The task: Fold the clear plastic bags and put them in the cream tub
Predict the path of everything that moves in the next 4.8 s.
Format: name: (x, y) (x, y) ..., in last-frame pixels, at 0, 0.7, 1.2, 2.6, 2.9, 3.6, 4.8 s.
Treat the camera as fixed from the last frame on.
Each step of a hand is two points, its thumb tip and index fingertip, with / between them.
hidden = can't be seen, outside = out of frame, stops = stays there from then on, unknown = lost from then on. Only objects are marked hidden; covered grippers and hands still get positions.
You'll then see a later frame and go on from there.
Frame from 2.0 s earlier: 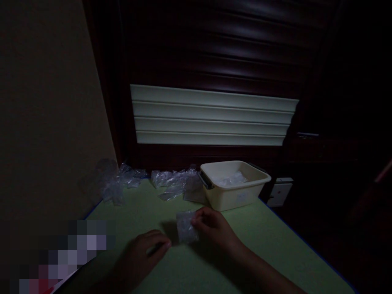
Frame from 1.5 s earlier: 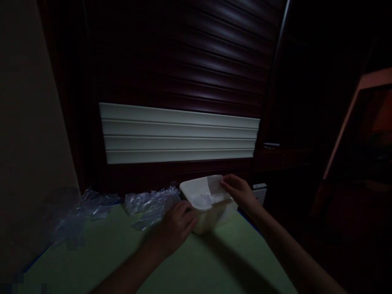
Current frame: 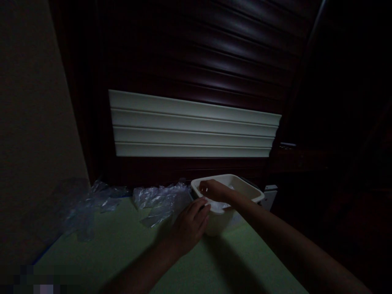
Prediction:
unfolded clear plastic bag: hidden hidden (168, 214) (153, 288) (151, 279) (145, 268) (152, 283)
left hand: (206, 215)/(212, 207) (136, 256)/(149, 243) (140, 257)/(152, 248) (143, 250)/(139, 265) (136, 243)/(136, 255) (129, 238)/(133, 237) (134, 254)/(132, 270)
right hand: (197, 190)/(197, 186) (168, 217)/(166, 207) (176, 219)/(180, 212) (175, 254)/(173, 242) (186, 244)/(183, 232) (160, 293)/outside (176, 234)/(172, 238)

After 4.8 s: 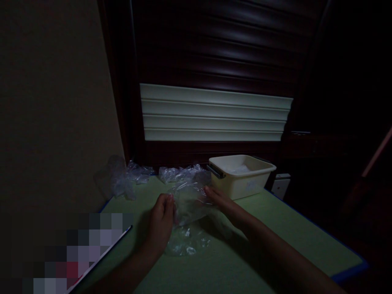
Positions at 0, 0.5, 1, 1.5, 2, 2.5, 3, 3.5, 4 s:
unfolded clear plastic bag: (189, 216) (197, 208) (195, 222) (202, 231) (199, 225) (196, 228) (198, 229) (197, 234) (198, 230)
left hand: (175, 196)/(174, 208) (169, 192)/(169, 198) (165, 194)/(161, 191) (187, 224)/(193, 212) (180, 219)/(186, 211) (186, 225)/(186, 210) stops
right hand: (203, 187)/(198, 194) (208, 182)/(210, 190) (204, 193)/(207, 193) (205, 200)/(204, 195) (210, 200)/(211, 198) (202, 224)/(200, 225) outside/(227, 285) (193, 239)/(197, 237) outside

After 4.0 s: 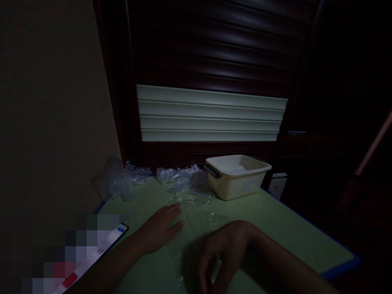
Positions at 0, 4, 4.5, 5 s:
unfolded clear plastic bag: (195, 230) (198, 217) (197, 220) (197, 223)
left hand: (181, 224)/(183, 211) (189, 238)/(192, 239) unknown

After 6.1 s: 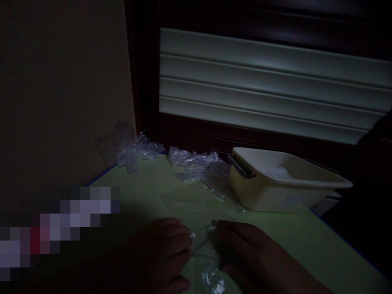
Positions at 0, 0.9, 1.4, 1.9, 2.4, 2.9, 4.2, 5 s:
left hand: (195, 281)/(197, 259) outside/(194, 267) outside/(192, 273) (196, 287)/(195, 286) (200, 285)/(198, 290) (200, 289)/outside unknown
right hand: (229, 261)/(210, 235) (224, 274)/(210, 273) outside (233, 270)/(234, 283) outside outside (214, 275)/(204, 265) (218, 272)/(201, 255)

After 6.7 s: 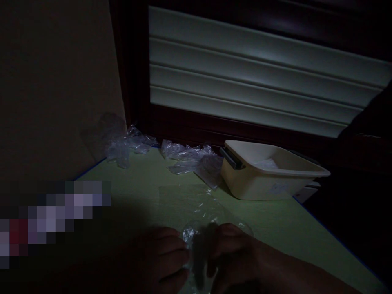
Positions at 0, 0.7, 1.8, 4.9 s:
left hand: (192, 274)/(192, 278) (193, 272)/(192, 278) (193, 285)/(189, 277) (189, 270)/(187, 270)
right hand: outside (211, 260)/(211, 270) (207, 261)/(187, 250) (208, 273)/(211, 270)

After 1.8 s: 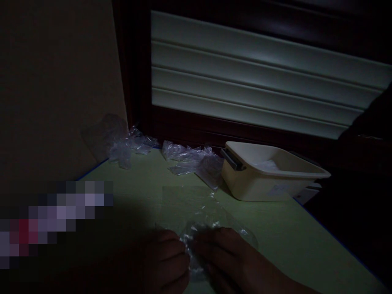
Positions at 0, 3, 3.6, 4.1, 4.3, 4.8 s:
left hand: (194, 284)/(189, 277) (190, 270)/(187, 270) (193, 276)/(190, 262) (190, 273)/(188, 280) (189, 275)/(187, 281) (193, 277)/(195, 280)
right hand: (207, 261)/(188, 250) (209, 273)/(211, 270) (221, 266)/(218, 267) (225, 272)/(207, 279) (250, 267)/(233, 277) (230, 266)/(223, 276)

